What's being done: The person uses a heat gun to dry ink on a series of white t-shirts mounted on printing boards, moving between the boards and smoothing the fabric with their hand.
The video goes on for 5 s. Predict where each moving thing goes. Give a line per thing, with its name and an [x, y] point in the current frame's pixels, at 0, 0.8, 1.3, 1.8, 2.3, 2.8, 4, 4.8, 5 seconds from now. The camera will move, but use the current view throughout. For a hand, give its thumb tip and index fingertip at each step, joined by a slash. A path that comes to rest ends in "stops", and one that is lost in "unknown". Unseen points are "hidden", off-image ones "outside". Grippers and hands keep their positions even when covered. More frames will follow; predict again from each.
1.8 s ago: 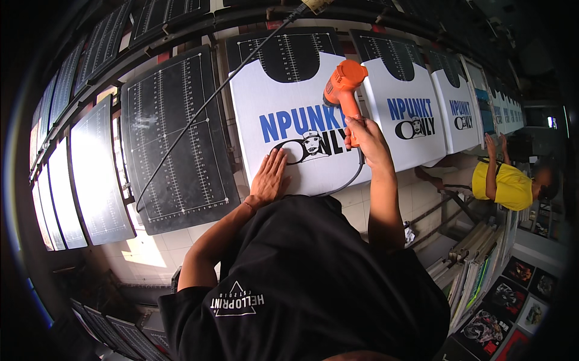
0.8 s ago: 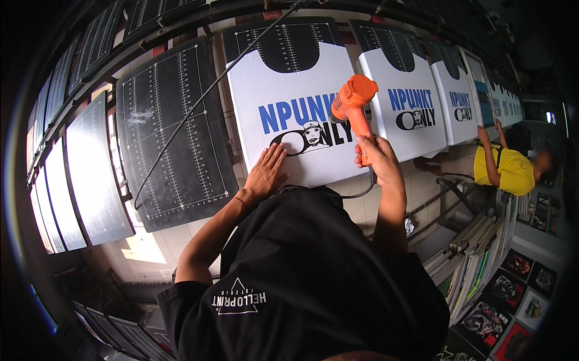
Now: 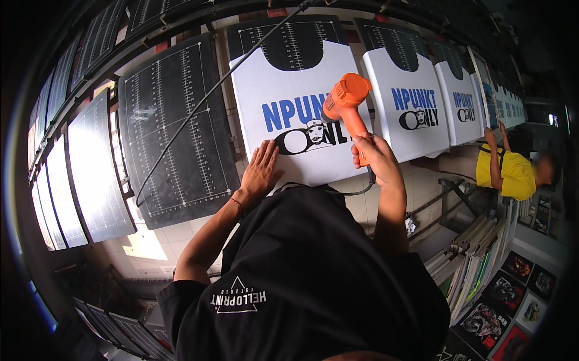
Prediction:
orange heat gun with black cord: [346, 100] [340, 80] [338, 74] [332, 76] [339, 87] [346, 95] [320, 101] [315, 82] [312, 79]
left hand: [283, 170]/[277, 147] [290, 173]/[284, 148] [293, 174]/[288, 149] [291, 175]/[287, 151] [290, 175]/[283, 150] [288, 172]/[277, 149] [151, 171]/[153, 164] [133, 220]/[135, 219] [132, 217]/[137, 213]
right hand: [357, 137]/[354, 142] [347, 113]/[346, 121] [343, 108]/[342, 116] [338, 109]/[338, 117] [347, 124]/[343, 128] [352, 133]/[350, 139] [328, 141]/[327, 146] [323, 121]/[321, 126] [319, 117]/[318, 123]

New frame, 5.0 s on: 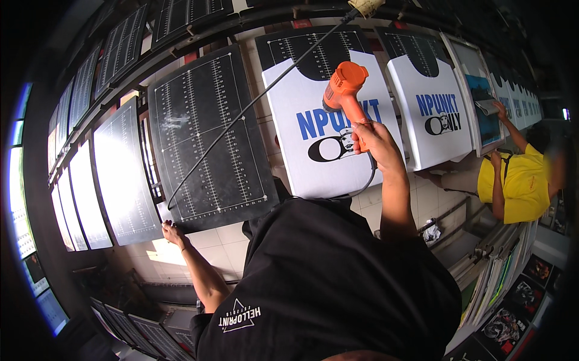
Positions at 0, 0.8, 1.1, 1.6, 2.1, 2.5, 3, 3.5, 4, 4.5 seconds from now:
orange heat gun with black cord: [346, 88] [355, 91] [359, 100] [360, 114] [339, 103] [329, 91] [326, 92] [331, 106] [336, 119] [336, 116]
right hand: [354, 125]/[352, 130] [360, 126]/[360, 132] [367, 135]/[365, 141] [367, 152]/[366, 155] [349, 141]/[349, 147] [340, 127]/[339, 133] [337, 127]/[336, 133] [342, 144]/[343, 150] [348, 159]/[348, 162] [349, 157]/[347, 160]

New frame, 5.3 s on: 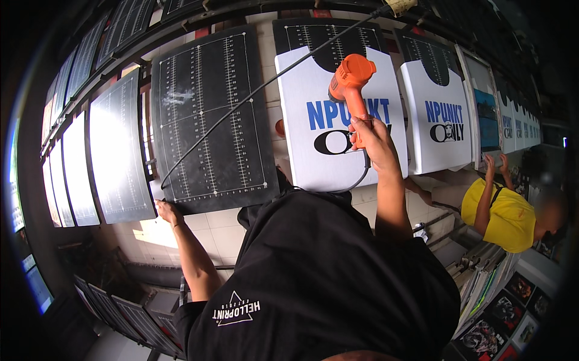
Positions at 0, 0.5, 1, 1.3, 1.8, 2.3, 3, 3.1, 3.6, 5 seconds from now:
orange heat gun with black cord: [351, 82] [357, 94] [344, 111] [341, 111] [337, 102] [336, 90] [326, 82] [325, 81] [318, 83] [326, 106]
left hand: [155, 199]/[160, 202] [158, 195]/[169, 198] [161, 181]/[170, 187] [163, 183]/[171, 188] [161, 182]/[170, 186] [161, 181]/[169, 184] stops
right hand: [354, 119]/[350, 122] [358, 132]/[354, 137] [347, 154]/[344, 157] [345, 153]/[343, 157] [346, 141]/[343, 145] [342, 129]/[339, 132] [334, 117]/[332, 121] [332, 117]/[330, 122] [327, 119]/[327, 124] [334, 148]/[334, 149]

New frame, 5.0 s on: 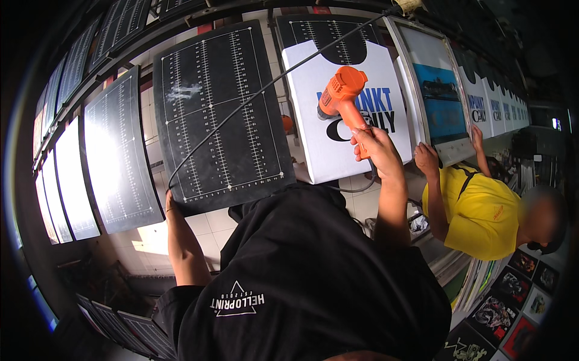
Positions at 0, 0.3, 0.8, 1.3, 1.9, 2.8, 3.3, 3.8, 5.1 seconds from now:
orange heat gun with black cord: [343, 93] [344, 98] [345, 106] [342, 72] [358, 109] [233, 327] [190, 343] [184, 340] [241, 304]
left hand: [164, 182]/[170, 182] [163, 179]/[168, 179] [160, 169]/[161, 167] [226, 125]/[227, 125] [191, 176]/[197, 176] [111, 293]/[123, 291] [82, 323]/[92, 323] [97, 309]/[103, 306] [208, 312]/[224, 301]
right hand: [354, 131]/[351, 133] [355, 138]/[352, 140] [358, 144]/[355, 147] [347, 107]/[342, 114] [363, 141]/[349, 146] [201, 331]/[212, 313] [169, 343]/[177, 332] [165, 338]/[173, 330] [257, 326]/[267, 333]

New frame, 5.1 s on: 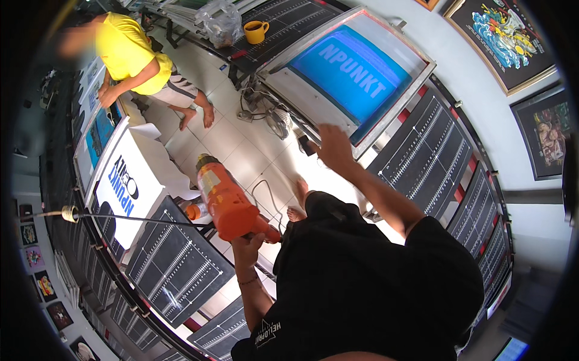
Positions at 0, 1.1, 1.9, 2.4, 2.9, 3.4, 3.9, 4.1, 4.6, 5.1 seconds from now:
orange heat gun with black cord: [228, 203] [196, 125] [200, 121] [196, 124] [199, 118] [213, 123] [218, 121] [221, 123] [224, 120] [225, 114]
long pale squeegee: [306, 101] [318, 82] [315, 82] [314, 84] [307, 91] [347, 63] [370, 42] stops
left hand: [264, 232]/[253, 215] [225, 155]/[221, 139] [224, 152]/[220, 136] [223, 154]/[218, 138] [226, 148]/[224, 136] [236, 153]/[231, 137] [243, 152]/[236, 135] [247, 152]/[239, 137] [249, 150]/[243, 138] [251, 143]/[248, 137]
right hand: [310, 148]/[317, 130] [348, 111]/[349, 104] [346, 111]/[345, 99] [345, 117]/[343, 102] [338, 122]/[338, 106] [371, 94]/[374, 83] [395, 65]/[395, 55] [394, 66]/[394, 56] stops

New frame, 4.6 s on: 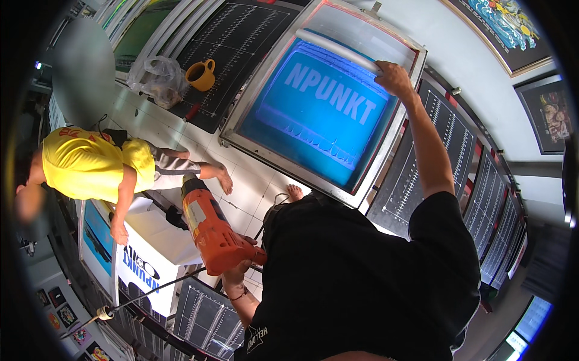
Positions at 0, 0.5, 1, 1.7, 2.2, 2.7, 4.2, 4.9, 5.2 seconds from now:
orange heat gun with black cord: [212, 230] [210, 227] [221, 224] [236, 217] [237, 216] [233, 217] [245, 215] [243, 211] [239, 211]
long pale squeegee: [339, 51] [340, 51] [337, 50] [340, 43] [338, 51] [339, 39] [340, 44] [348, 37] [348, 37]
left hand: [250, 263]/[237, 234] [249, 260]/[242, 237] [254, 262]/[247, 242] [262, 261]/[249, 240] [266, 261]/[252, 240] [265, 261]/[249, 241] [273, 257]/[253, 233] [271, 257]/[252, 231] [270, 258]/[249, 229]
right hand: [378, 79]/[375, 65] [378, 79]/[376, 65] [374, 78]/[372, 63] [375, 70]/[373, 55] [377, 77]/[374, 62] [374, 66]/[373, 51] [377, 70]/[374, 57] [386, 68]/[385, 52] [387, 68]/[386, 52]

